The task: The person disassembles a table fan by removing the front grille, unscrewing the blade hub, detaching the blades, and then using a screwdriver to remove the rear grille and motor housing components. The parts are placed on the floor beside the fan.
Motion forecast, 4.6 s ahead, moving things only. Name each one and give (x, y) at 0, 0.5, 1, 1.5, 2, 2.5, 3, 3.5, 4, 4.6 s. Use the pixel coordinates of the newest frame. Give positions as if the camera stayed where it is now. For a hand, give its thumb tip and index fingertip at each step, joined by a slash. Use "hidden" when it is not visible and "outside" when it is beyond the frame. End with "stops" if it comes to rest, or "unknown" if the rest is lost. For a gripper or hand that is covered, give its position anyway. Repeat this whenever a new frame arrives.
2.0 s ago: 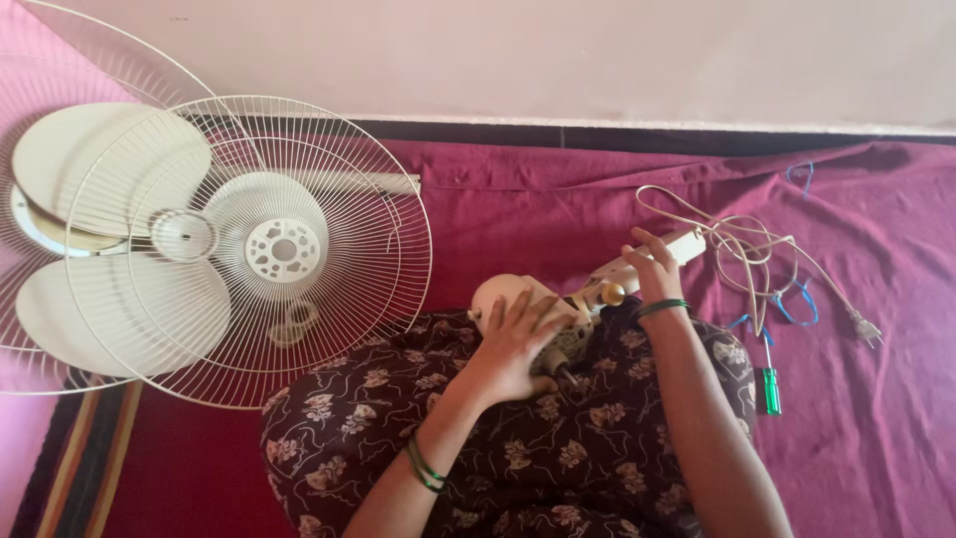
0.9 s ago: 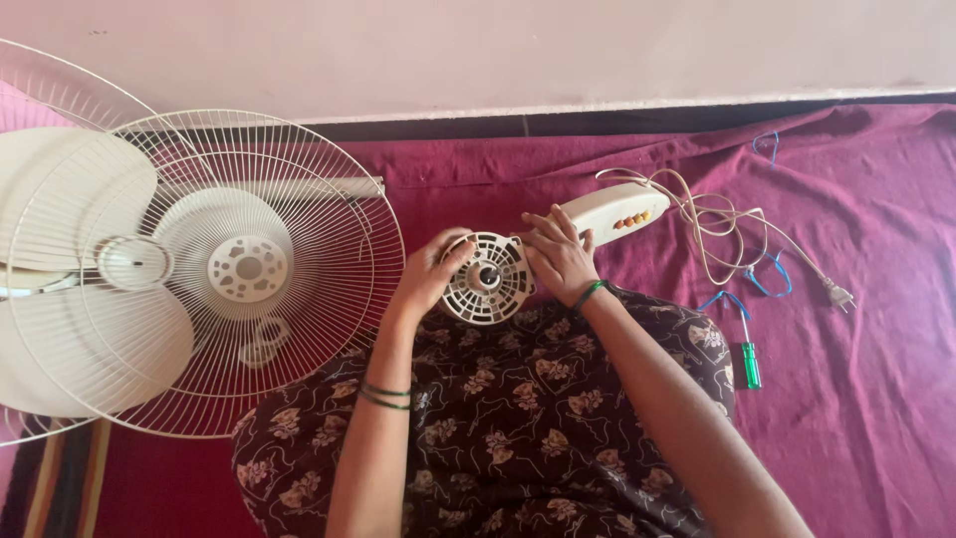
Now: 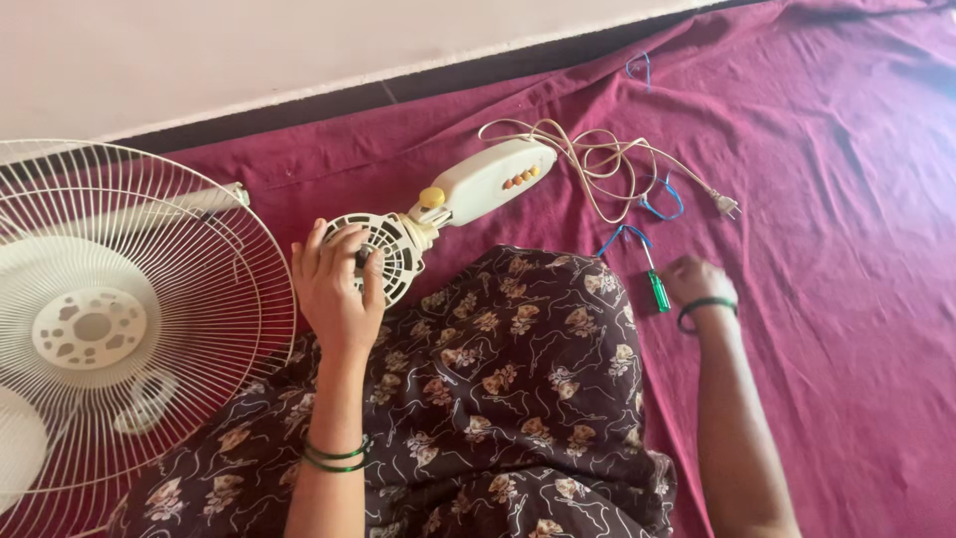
cream fan motor and control body: (433, 212) (428, 209) (409, 227) (398, 231) (395, 231) (395, 228) (416, 180) (403, 195) (386, 192) (387, 190)
green-handled screwdriver: (657, 288) (658, 230) (366, 186) (355, 196) (352, 196) (350, 197) (340, 237) (332, 252) (342, 243) (338, 251)
left hand: (375, 247)/(364, 233) (396, 271)/(342, 214) (396, 286)/(315, 202) (400, 291)/(318, 203) (402, 290)/(323, 206) (403, 290)/(317, 203) (389, 278)/(310, 199) (367, 295)/(302, 209) (379, 290)/(311, 210) (380, 288)/(315, 212)
right hand: (656, 271)/(671, 267) (669, 236)/(674, 221) (374, 175)/(366, 163) (357, 195)/(352, 178) (360, 194)/(352, 176) (345, 187)/(349, 179) (332, 239)/(329, 227) (317, 261)/(309, 244) (327, 253)/(325, 232) (332, 260)/(318, 243)

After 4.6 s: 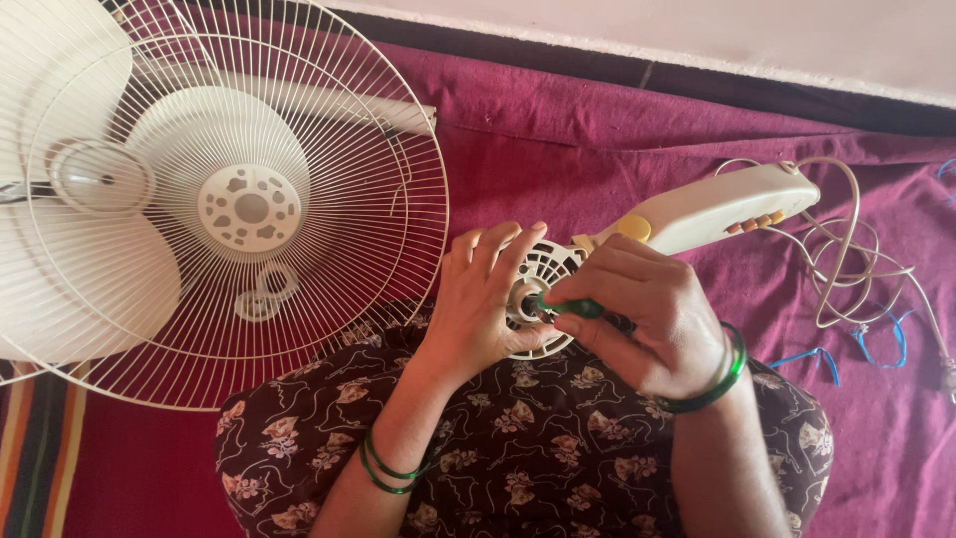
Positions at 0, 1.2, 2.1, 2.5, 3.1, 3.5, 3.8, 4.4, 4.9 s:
green-handled screwdriver: (565, 306) (543, 305) (545, 304) (543, 298) (546, 292) (544, 299) (541, 295) (545, 287) (613, 309)
right hand: (561, 323)/(557, 297) (554, 327)/(551, 291) (539, 315)/(553, 287) (555, 315)/(554, 282) (559, 298)/(560, 278) (546, 320)/(550, 280) (532, 308)/(557, 276) (544, 314)/(553, 263) (638, 295)/(654, 278)

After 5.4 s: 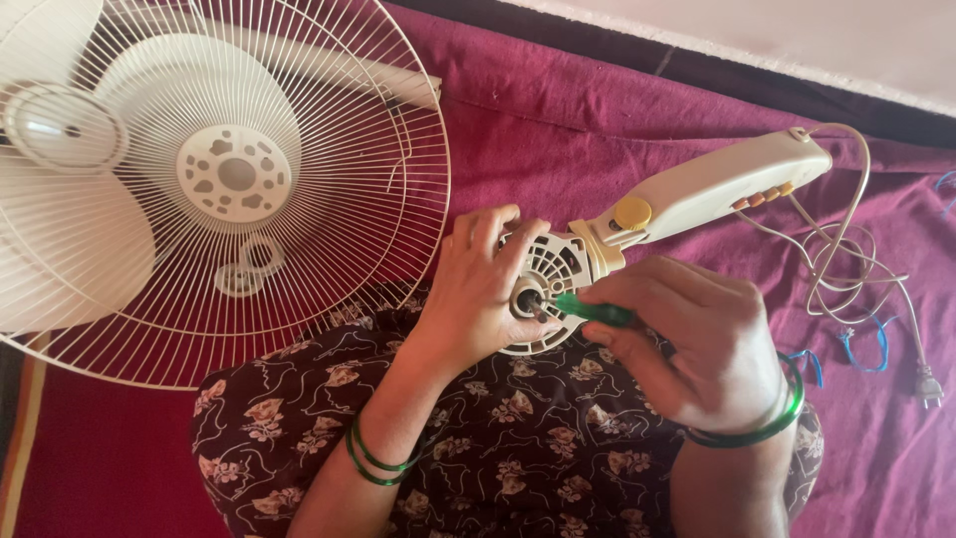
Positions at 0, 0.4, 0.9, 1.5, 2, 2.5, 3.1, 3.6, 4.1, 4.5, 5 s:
green-handled screwdriver: (586, 309) (568, 307) (567, 308) (558, 310) (559, 305) (565, 324) (594, 327) (558, 310) (571, 326) stops
right hand: (596, 327)/(588, 292) (567, 331)/(568, 295) (574, 323)/(569, 292) (543, 330)/(556, 296) (556, 325)/(571, 286) (577, 331)/(556, 310) (596, 346)/(612, 314) (582, 341)/(567, 317) (559, 343)/(576, 309) (562, 343)/(570, 311) (568, 343)/(575, 312)

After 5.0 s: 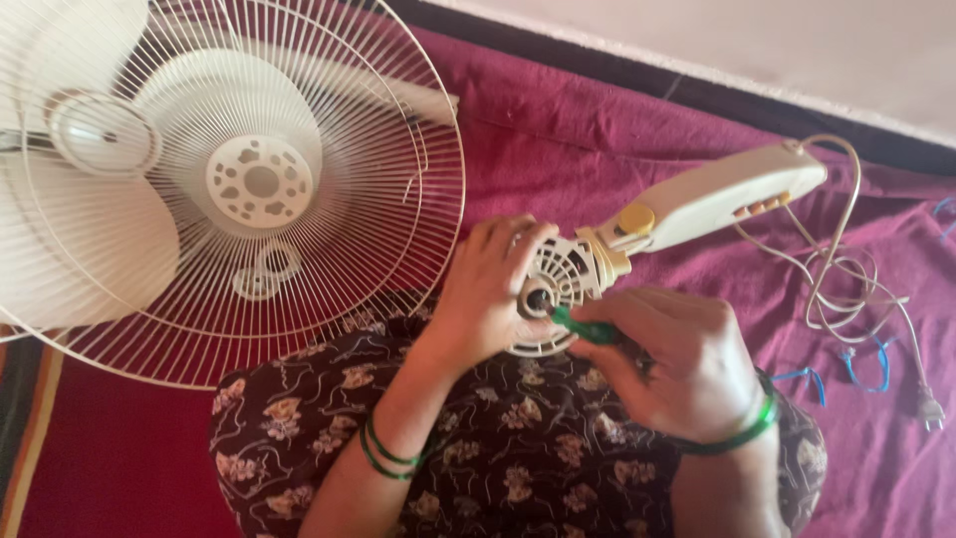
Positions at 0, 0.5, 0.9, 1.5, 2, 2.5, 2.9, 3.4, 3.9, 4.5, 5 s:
green-handled screwdriver: (580, 326) (570, 329) (577, 329) (599, 326) (605, 333) (584, 322) (573, 321) (565, 326) (551, 326) (550, 326) (542, 331)
left hand: (550, 331)/(548, 224) (550, 332)/(549, 227) (547, 334)/(545, 222) (563, 334)/(550, 227) (566, 337)/(548, 226) (560, 334)/(549, 227) (552, 335)/(552, 230) (554, 324)/(550, 231) (550, 315)/(553, 234) (542, 312)/(555, 232) (551, 322)/(552, 234)
right hand: (577, 342)/(584, 312) (591, 357)/(579, 331) (551, 346)/(598, 328) (612, 346)/(616, 317) (612, 349)/(626, 318) (588, 341)/(595, 314) (570, 341)/(580, 309) (573, 350)/(570, 319) (543, 342)/(542, 312) (527, 343)/(548, 307) (523, 349)/(531, 312)

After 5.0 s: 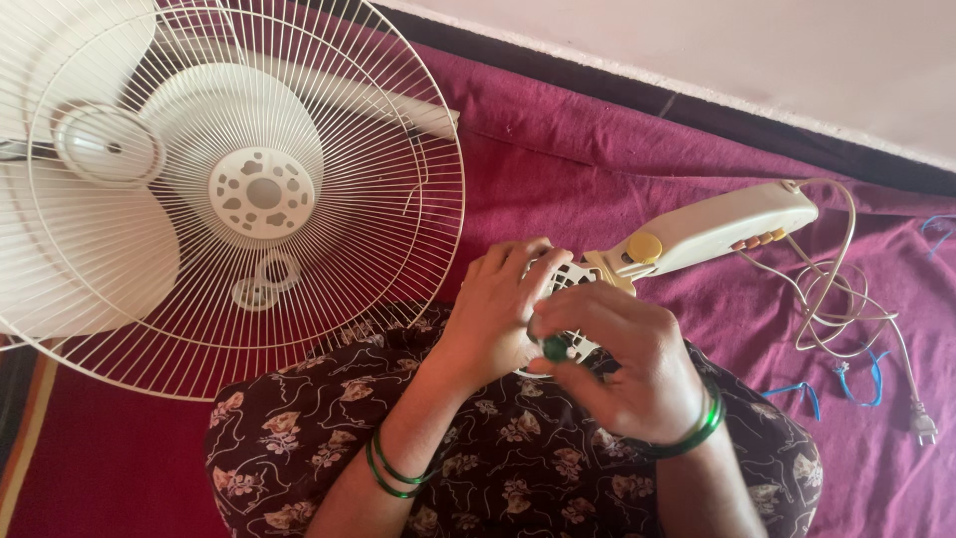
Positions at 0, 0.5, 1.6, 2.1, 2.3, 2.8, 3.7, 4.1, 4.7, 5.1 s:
cream fan motor and control body: (636, 259) (635, 256) (634, 253) (634, 254) (632, 253) (633, 253) (634, 252) (634, 252) (636, 248) (648, 231)
green-handled screwdriver: (554, 347) (637, 305) (584, 294) (583, 303) (584, 301) (583, 301) (579, 308) (573, 313) (589, 295) (592, 278)
left hand: (557, 338)/(560, 251) (564, 353)/(561, 248) (570, 354)/(560, 246) stops
right hand: (534, 363)/(544, 328) (656, 311)/(670, 279) (589, 309)/(593, 280) (582, 317)/(592, 290) (580, 316)/(595, 289) (583, 315)/(595, 287) (580, 323)/(580, 297) (570, 320)/(591, 300) (574, 296)/(591, 277) (607, 264)/(626, 234)

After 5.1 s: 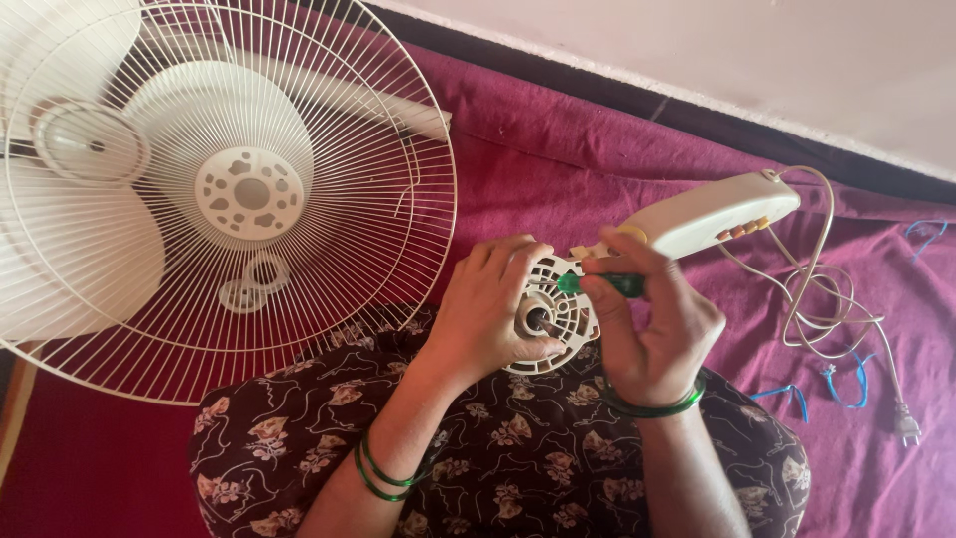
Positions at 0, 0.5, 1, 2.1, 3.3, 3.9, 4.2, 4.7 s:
cream fan motor and control body: (635, 236) (647, 228) (626, 239) (624, 248) (617, 253) (626, 267) (641, 276) (630, 270)
green-handled screwdriver: (580, 282) (593, 273) (600, 286) (617, 309) (602, 308) (583, 361) hidden hidden
left hand: (557, 352)/(541, 243) (557, 353)/(539, 241) (560, 352)/(541, 242) (561, 349)/(543, 243) (557, 348)/(536, 244) (555, 352)/(532, 248) (548, 363)/(541, 264) (552, 357)/(533, 259)
right hand: (594, 268)/(613, 238) (598, 272)/(611, 225) (587, 293)/(583, 274) (617, 313)/(617, 290) (606, 286)/(628, 293) (617, 386)/(589, 366) (582, 356)/(577, 338) (561, 367)/(565, 331)

